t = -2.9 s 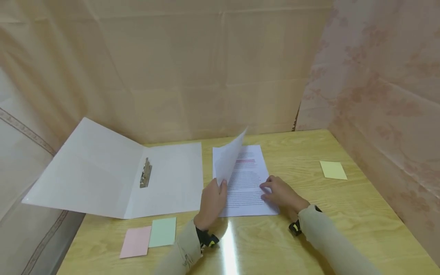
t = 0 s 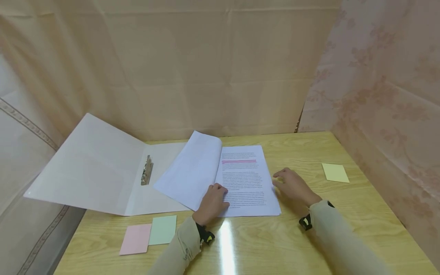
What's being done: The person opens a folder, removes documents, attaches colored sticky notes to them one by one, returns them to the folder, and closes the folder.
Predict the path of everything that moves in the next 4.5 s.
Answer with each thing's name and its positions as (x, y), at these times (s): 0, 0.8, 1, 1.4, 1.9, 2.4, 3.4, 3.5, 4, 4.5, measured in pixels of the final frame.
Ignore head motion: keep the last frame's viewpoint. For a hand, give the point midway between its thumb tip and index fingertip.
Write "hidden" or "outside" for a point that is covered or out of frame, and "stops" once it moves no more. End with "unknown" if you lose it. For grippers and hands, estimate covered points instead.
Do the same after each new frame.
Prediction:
yellow sticky note pad: (335, 173) (335, 173) (335, 173) (333, 169) (332, 169) (332, 173) (323, 172) (322, 172) (316, 170) (306, 170)
right hand: (274, 180) (309, 169) (319, 176) (328, 179) (334, 174) (333, 176) (331, 169) (330, 169) (323, 167) (312, 166)

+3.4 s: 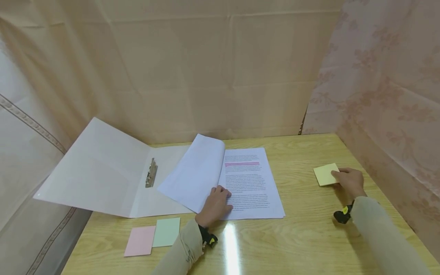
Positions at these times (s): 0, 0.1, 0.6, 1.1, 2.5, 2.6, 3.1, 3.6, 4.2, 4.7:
yellow sticky note pad: (327, 174) (325, 174) (319, 172) (309, 172) (273, 179) (271, 179) (257, 182) (252, 186) (250, 188) (247, 192)
left hand: (231, 201) (231, 201) (231, 201) (231, 201) (239, 195) (239, 194) (246, 185) stops
right hand: (335, 171) (335, 171) (327, 169) (316, 169) (281, 175) (279, 176) (266, 178) (260, 183) (257, 184) (254, 185)

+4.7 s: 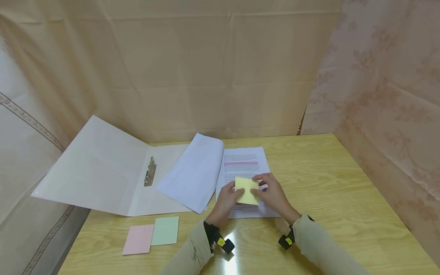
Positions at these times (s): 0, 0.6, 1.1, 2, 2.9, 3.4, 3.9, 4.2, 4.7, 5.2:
yellow sticky note pad: (246, 191) (245, 192) (244, 192) (243, 193) (246, 199) (238, 201) (219, 195) (213, 202) (210, 220) (203, 234)
single yellow sticky note: hidden hidden hidden hidden (248, 192) (276, 167) (270, 180) stops
left hand: (244, 185) (245, 185) (242, 184) (241, 185) (246, 195) (237, 199) (215, 186) (212, 191) (210, 209) (203, 224)
right hand: (253, 184) (244, 198) (244, 196) (244, 196) (254, 189) (278, 173) (272, 186) stops

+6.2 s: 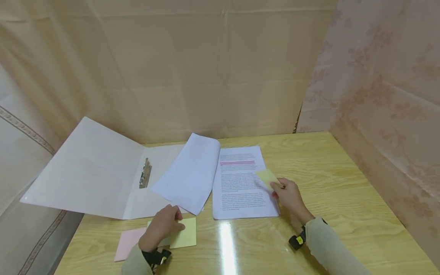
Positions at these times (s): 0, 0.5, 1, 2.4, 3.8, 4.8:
single yellow sticky note: (267, 179) (266, 179) (263, 180) (258, 184) (249, 190) (247, 186)
left hand: (183, 223) (189, 212) (197, 211) (217, 201) (244, 190) (242, 188)
right hand: (272, 184) (271, 182) (271, 182) (266, 184) (254, 190) (253, 186)

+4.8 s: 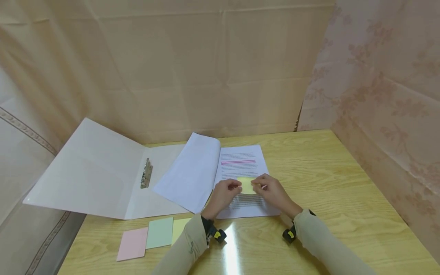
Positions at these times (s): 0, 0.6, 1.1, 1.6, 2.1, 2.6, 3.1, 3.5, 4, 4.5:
right hand: (253, 185) (252, 184) (248, 187) (248, 192) (241, 187) (244, 185) (241, 185) (246, 185) (244, 186) (249, 189)

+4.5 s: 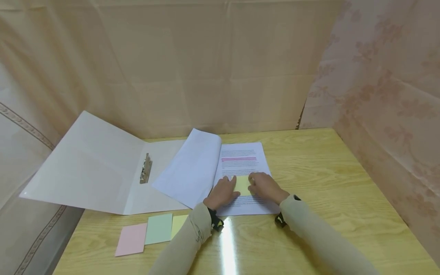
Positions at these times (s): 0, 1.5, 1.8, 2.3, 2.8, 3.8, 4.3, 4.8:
left hand: (238, 184) (238, 187) (236, 186) (216, 172) (195, 170) (175, 174) (172, 174) (169, 170)
right hand: (250, 187) (263, 186) stops

